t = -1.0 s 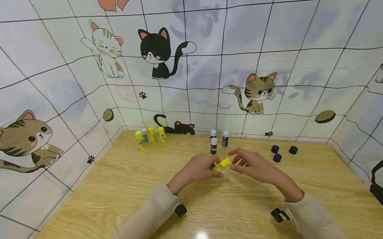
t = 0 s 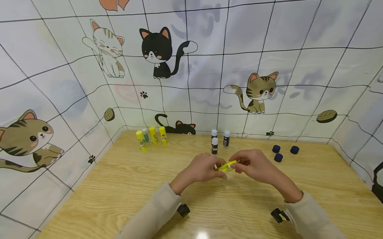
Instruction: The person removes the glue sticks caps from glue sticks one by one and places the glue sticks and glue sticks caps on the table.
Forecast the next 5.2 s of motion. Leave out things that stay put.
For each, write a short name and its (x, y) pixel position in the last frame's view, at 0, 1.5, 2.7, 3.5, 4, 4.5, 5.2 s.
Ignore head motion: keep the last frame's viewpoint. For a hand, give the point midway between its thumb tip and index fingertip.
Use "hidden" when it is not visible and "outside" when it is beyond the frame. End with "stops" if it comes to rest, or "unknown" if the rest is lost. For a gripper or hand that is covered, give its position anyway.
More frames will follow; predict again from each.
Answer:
yellow glue stick: (224, 167) (226, 151) (230, 146) stops
yellow glue stick cap: (233, 163) (252, 162) (253, 162) (279, 151) (299, 154) (304, 159) (303, 160)
left hand: (227, 175) (231, 157) (233, 156) (210, 151) (198, 145) (200, 145) (193, 140)
right hand: (233, 164) (251, 165) (252, 164) (277, 152) (299, 153) (304, 158) (301, 152)

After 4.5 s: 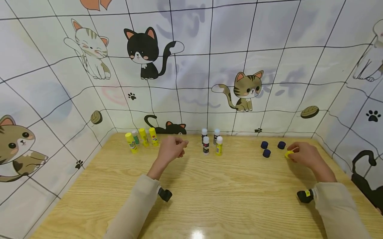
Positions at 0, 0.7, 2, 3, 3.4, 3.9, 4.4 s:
yellow glue stick: (132, 144) (132, 144) (130, 141) (155, 137) (172, 138) (189, 140) (204, 149)
yellow glue stick cap: (129, 136) (129, 136) (129, 136) (158, 131) (175, 133) (193, 135) (208, 143)
left hand: (190, 145) (183, 140) (133, 142) (159, 137) (177, 140) (194, 142) (208, 151)
right hand: (290, 153) (287, 148) (254, 152) (250, 155) (248, 157) (244, 157) (238, 155)

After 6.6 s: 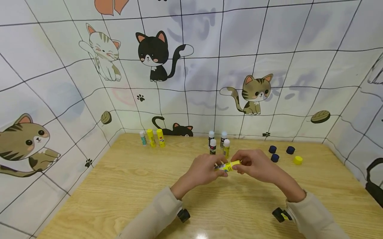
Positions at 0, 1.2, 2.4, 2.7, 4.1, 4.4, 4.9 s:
yellow glue stick: (227, 167) (214, 156) (213, 158) (214, 158) (218, 156) stops
yellow glue stick cap: (236, 164) (259, 152) (269, 150) (273, 153) (281, 167) (284, 168) (284, 168)
left hand: (230, 170) (216, 160) (217, 160) (216, 162) (204, 153) (190, 138) (152, 126)
right hand: (234, 166) (256, 154) (268, 151) (273, 153) (281, 165) (274, 162) (269, 162)

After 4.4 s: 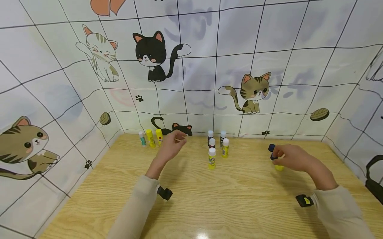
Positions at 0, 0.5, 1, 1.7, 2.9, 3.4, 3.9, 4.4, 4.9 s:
small teal glue stick: (142, 140) (142, 140) (142, 140) (142, 139) (183, 152) (215, 161) (230, 165) stops
white glue stick cap: (141, 133) (141, 133) (141, 133) (141, 134) (185, 147) (220, 155) (239, 160) stops
left hand: (189, 138) (151, 126) (136, 136) (144, 140) (188, 154) (219, 164) (237, 168) stops
right hand: (273, 161) (268, 161) (266, 161) (266, 162) (254, 162) (240, 160) (237, 160) (237, 164) (237, 164)

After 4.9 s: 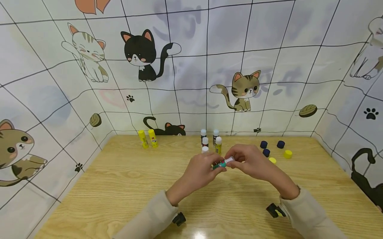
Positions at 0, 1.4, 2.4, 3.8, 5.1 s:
small teal glue stick: (221, 165) (227, 159) hidden (220, 158) (220, 158)
white glue stick cap: (229, 160) (257, 144) (256, 145) (290, 159) (291, 163)
left hand: (227, 167) (227, 161) (224, 155) (174, 132) (142, 136)
right hand: (229, 162) (256, 146) (255, 146) (291, 159) (288, 154)

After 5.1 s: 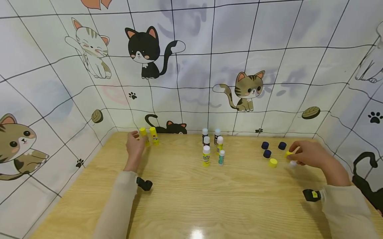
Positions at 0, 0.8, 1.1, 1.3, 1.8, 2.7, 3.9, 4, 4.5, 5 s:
yellow glue stick: (144, 136) (144, 135) (143, 135) (145, 136) (162, 137) (205, 146) (225, 167) stops
left hand: (143, 134) (149, 136) (149, 137) (150, 137) (168, 139) (210, 153) (227, 174) stops
right hand: (290, 156) (271, 153) (268, 155) (267, 156) (263, 155) (252, 157) (228, 165) stops

